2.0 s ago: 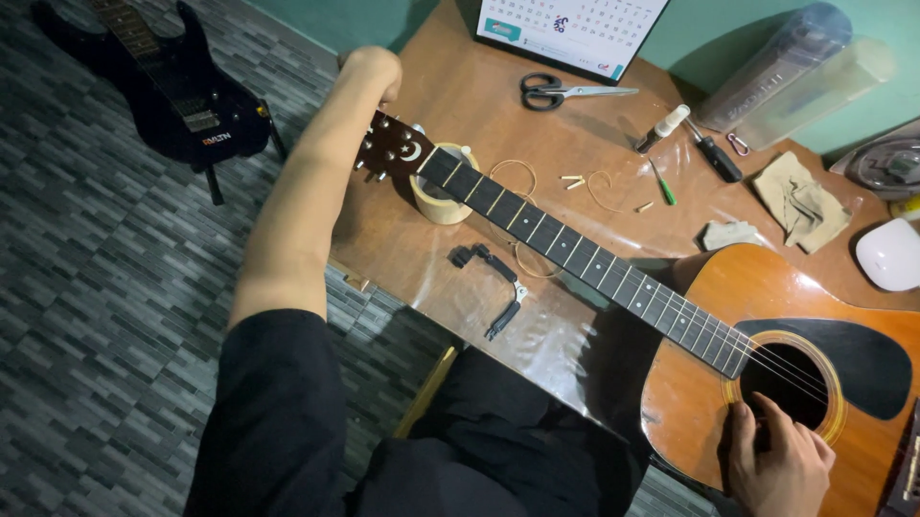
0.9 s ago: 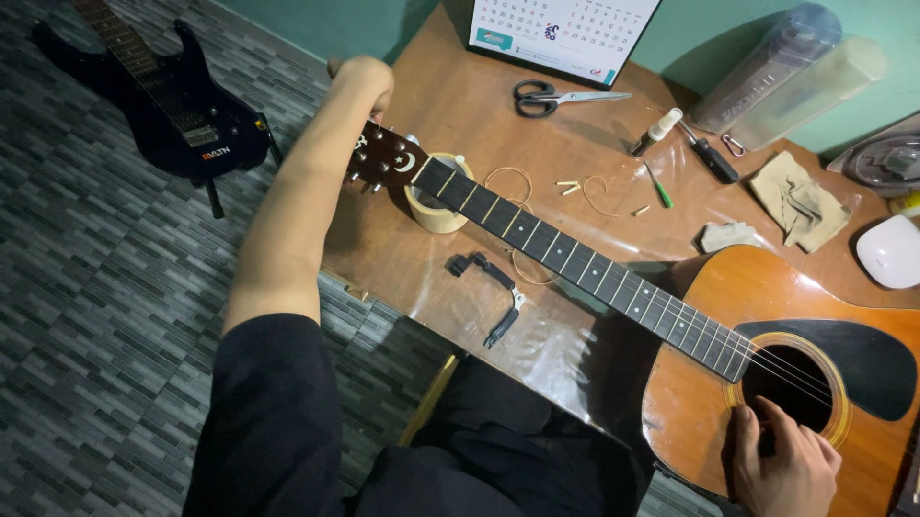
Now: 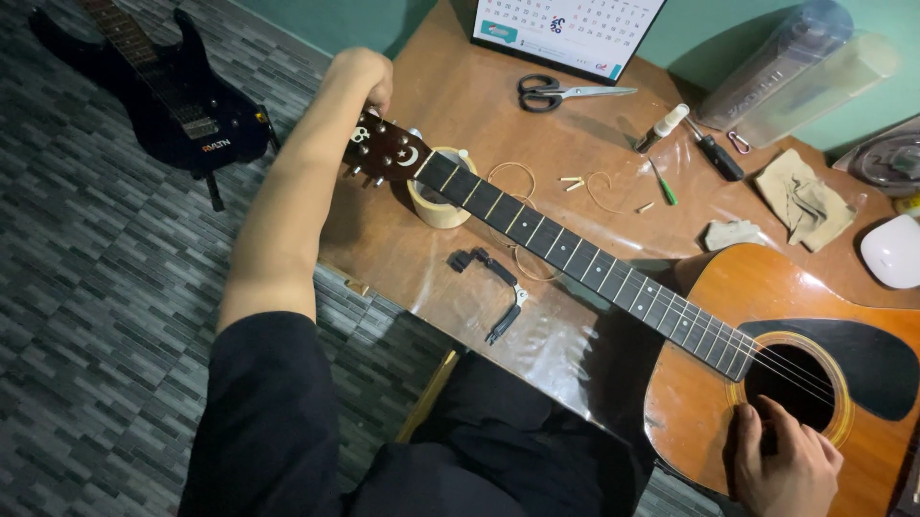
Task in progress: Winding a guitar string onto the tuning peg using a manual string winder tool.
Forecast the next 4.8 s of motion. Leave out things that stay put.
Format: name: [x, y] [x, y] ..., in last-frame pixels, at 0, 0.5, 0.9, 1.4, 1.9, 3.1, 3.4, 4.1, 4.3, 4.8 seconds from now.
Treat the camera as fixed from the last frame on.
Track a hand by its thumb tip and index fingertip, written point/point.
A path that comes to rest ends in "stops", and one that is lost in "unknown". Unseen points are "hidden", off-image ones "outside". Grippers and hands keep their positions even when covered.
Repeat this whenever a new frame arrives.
left hand: [380, 114]/[377, 114] [384, 110]/[374, 95] [385, 112]/[385, 125] [379, 111]/[384, 126] [378, 111]/[382, 121] [379, 113]/[372, 116] [378, 112]/[384, 122] [380, 118]/[370, 111] [370, 99]/[368, 103] [373, 109]/[374, 110]

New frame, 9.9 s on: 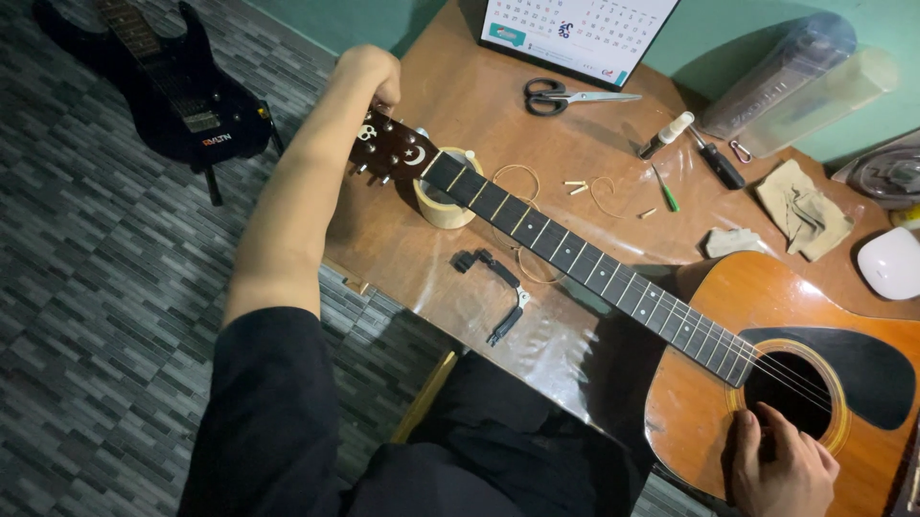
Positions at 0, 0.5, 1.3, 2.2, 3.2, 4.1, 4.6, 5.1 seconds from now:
right hand: [745, 410]/[760, 405] [741, 411]/[758, 405] [744, 411]/[758, 407] [744, 412]/[758, 407] [746, 410]/[778, 398] [744, 411]/[760, 408] stops

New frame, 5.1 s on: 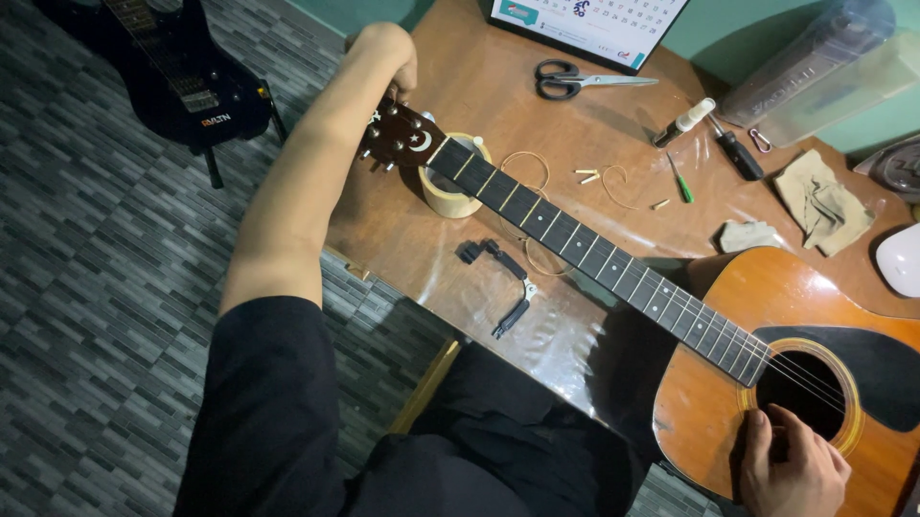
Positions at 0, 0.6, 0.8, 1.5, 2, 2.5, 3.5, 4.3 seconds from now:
left hand: [403, 97]/[393, 97] [387, 89]/[373, 89] [394, 88]/[388, 105] [392, 95]/[391, 107] [395, 99]/[382, 91] [399, 98]/[381, 99] stops

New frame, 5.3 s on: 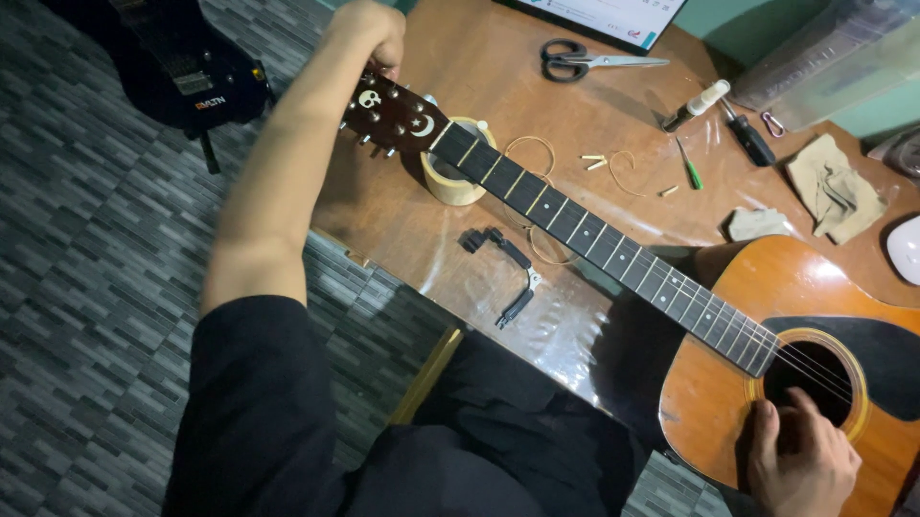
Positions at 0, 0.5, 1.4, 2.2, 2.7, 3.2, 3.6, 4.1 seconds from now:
metal guitar tuning peg: [379, 68] [380, 71] [395, 74] stops
left hand: [381, 76]/[387, 86] [384, 83]/[387, 85] [397, 85]/[390, 70] [406, 64]/[393, 81] [406, 80]/[387, 90] [400, 74]/[385, 77] [411, 75]/[401, 88] [399, 78]/[389, 71]
right hand: [765, 401]/[792, 389] [796, 390]/[844, 378] [512, 205]/[502, 193] [470, 173]/[469, 173] [479, 171]/[477, 176] [471, 153]/[444, 139] [475, 167]/[441, 143] [478, 169]/[441, 144]

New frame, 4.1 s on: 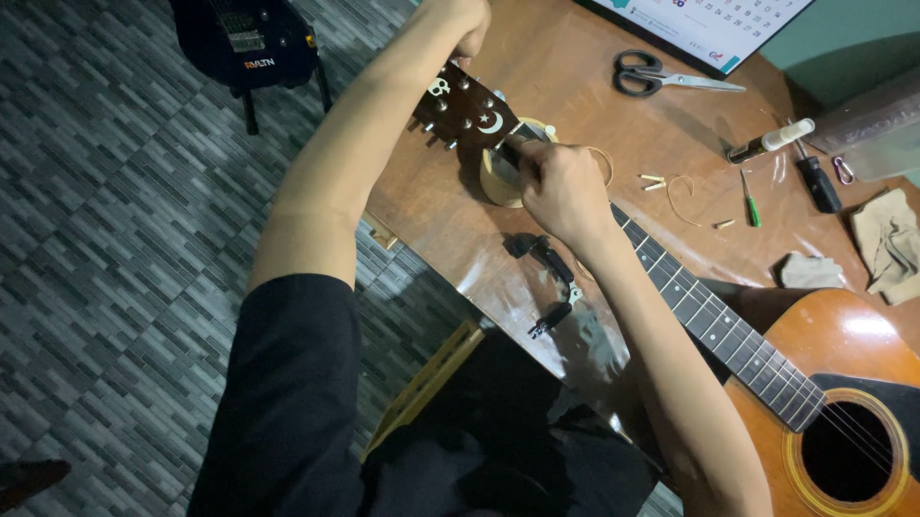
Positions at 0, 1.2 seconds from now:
left hand: [460, 64]/[450, 55] [467, 67]/[456, 75]

